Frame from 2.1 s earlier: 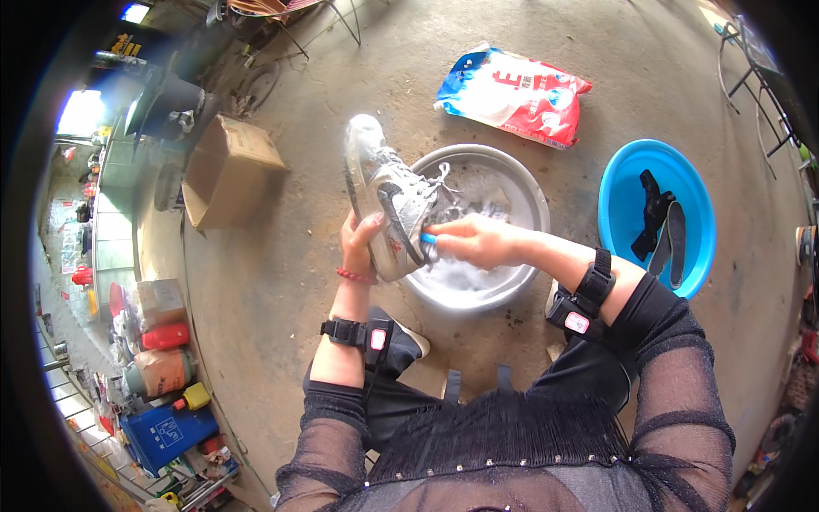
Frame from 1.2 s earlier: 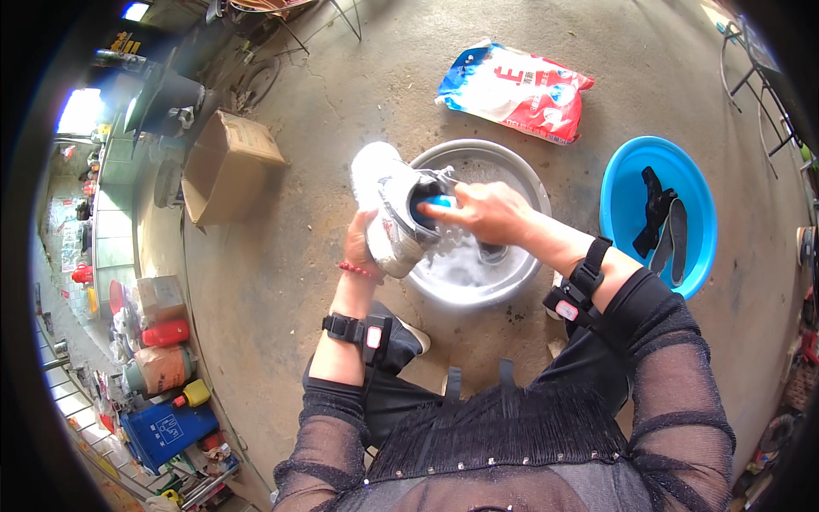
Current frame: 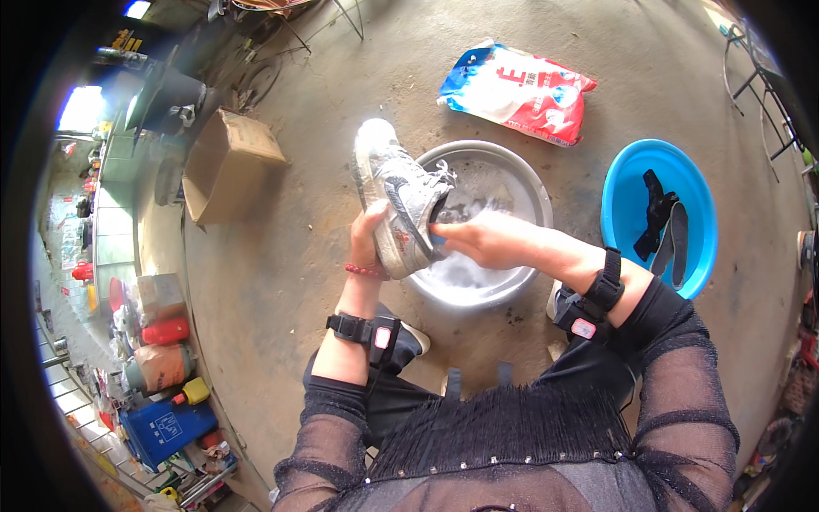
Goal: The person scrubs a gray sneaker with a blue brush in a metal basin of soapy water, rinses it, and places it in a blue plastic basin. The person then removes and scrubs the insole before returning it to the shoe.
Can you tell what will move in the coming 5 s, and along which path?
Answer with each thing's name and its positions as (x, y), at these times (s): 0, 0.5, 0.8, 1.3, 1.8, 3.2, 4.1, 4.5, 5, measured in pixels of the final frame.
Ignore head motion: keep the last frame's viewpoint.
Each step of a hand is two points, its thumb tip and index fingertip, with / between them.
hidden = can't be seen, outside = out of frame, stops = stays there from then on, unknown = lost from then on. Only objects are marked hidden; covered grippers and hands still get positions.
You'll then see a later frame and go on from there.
gray sneaker: (399, 198) (400, 210) (382, 195) (386, 190) (400, 210) (406, 213) (398, 187) (390, 198) (407, 197)
blue scrub brush: (436, 238) (442, 221) (427, 212) (429, 224) (450, 192) (440, 194) (445, 187) (434, 215) (463, 132)
left hand: (376, 203)/(398, 193) (377, 208)/(399, 198) (359, 201)/(381, 188) (373, 202)/(384, 190) (376, 207)/(399, 195) (380, 202)/(407, 190) (387, 202)/(395, 190) (363, 200)/(384, 192) (366, 209)/(399, 193)
right hand: (449, 248)/(431, 229) (463, 228)/(445, 212) (443, 216)/(423, 211) (442, 236)/(425, 209) (465, 209)/(436, 197) (457, 213)/(426, 204) (459, 178)/(467, 194) (463, 232)/(439, 215) (459, 189)/(470, 172)

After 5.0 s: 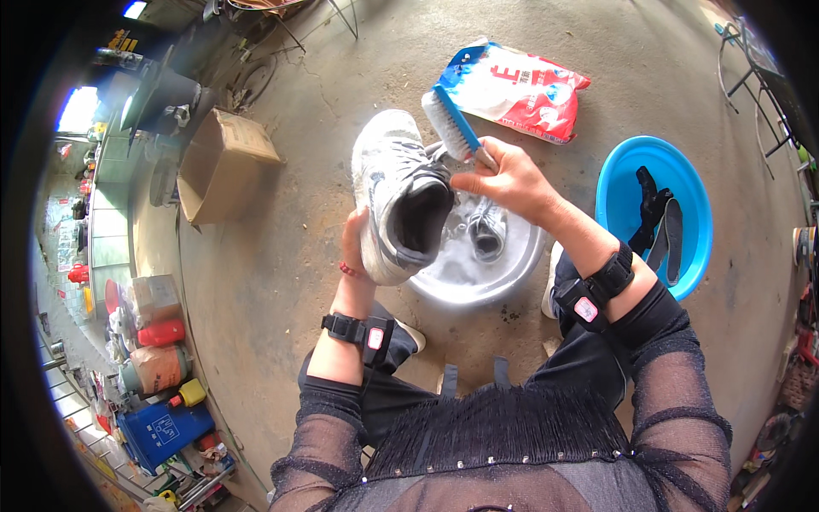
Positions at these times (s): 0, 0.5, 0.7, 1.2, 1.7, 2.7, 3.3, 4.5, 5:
gray sneaker: (401, 195) (411, 207) (428, 224) (480, 182) (450, 187) (418, 195) (405, 178) (398, 179) (412, 178)
blue scrub brush: (456, 128) (436, 148) (449, 139) (419, 176) (393, 228) (418, 165) (397, 201) (404, 194) (404, 174)
left hand: (359, 207)/(392, 191) (375, 209)/(408, 198) (393, 207)/(414, 202) (406, 190)/(436, 198) (387, 203)/(417, 199) (389, 200)/(408, 181) (376, 198)/(397, 182) (347, 191)/(388, 174) (380, 195)/(398, 180)
right hand: (452, 185)/(463, 168) (452, 196)/(457, 168) (465, 189)/(472, 169) (448, 206)/(450, 189) (423, 247)/(423, 224) (431, 191)/(419, 164) (419, 219)/(404, 196) (422, 222)/(409, 188) (424, 197)/(410, 169)

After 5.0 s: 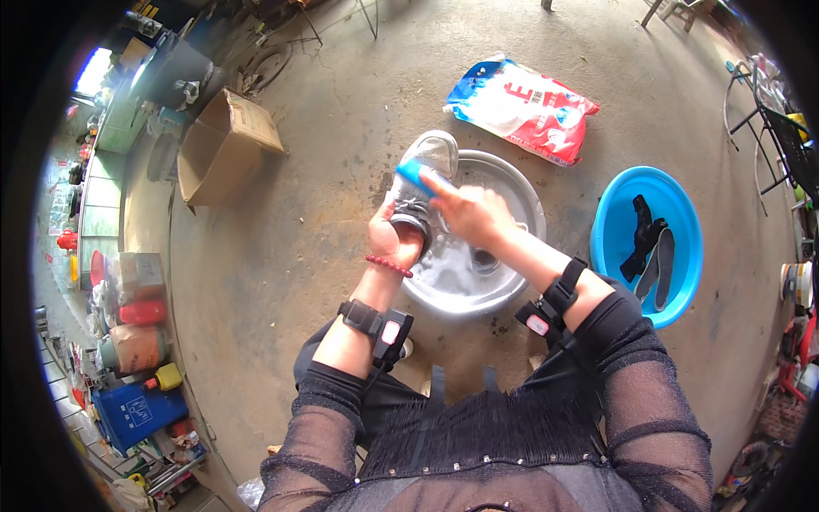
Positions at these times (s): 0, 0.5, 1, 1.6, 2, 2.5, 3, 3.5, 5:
gray sneaker: (424, 183) (434, 206) (423, 180) (418, 177) (428, 182) (418, 181) (425, 182) (435, 205) (422, 193)
blue scrub brush: (418, 178) (451, 136) (414, 192) (457, 141) (436, 165) (438, 175) (463, 140) (431, 161) (432, 194)
left hand: (390, 196)/(410, 184) (390, 195)/(423, 188) (393, 192)/(406, 181) (393, 186)/(409, 174) (405, 189)/(425, 177) (389, 186)/(410, 175) (398, 184)/(418, 175) (423, 197)/(436, 189) (403, 197)/(416, 186)
right hand: (436, 204)/(425, 174) (456, 158)/(457, 132) (433, 221)/(419, 187) (445, 188)/(461, 166) (440, 210)/(446, 191) (449, 224)/(456, 205) (452, 190)/(466, 168) (447, 193)/(451, 174) (435, 236)/(441, 221)

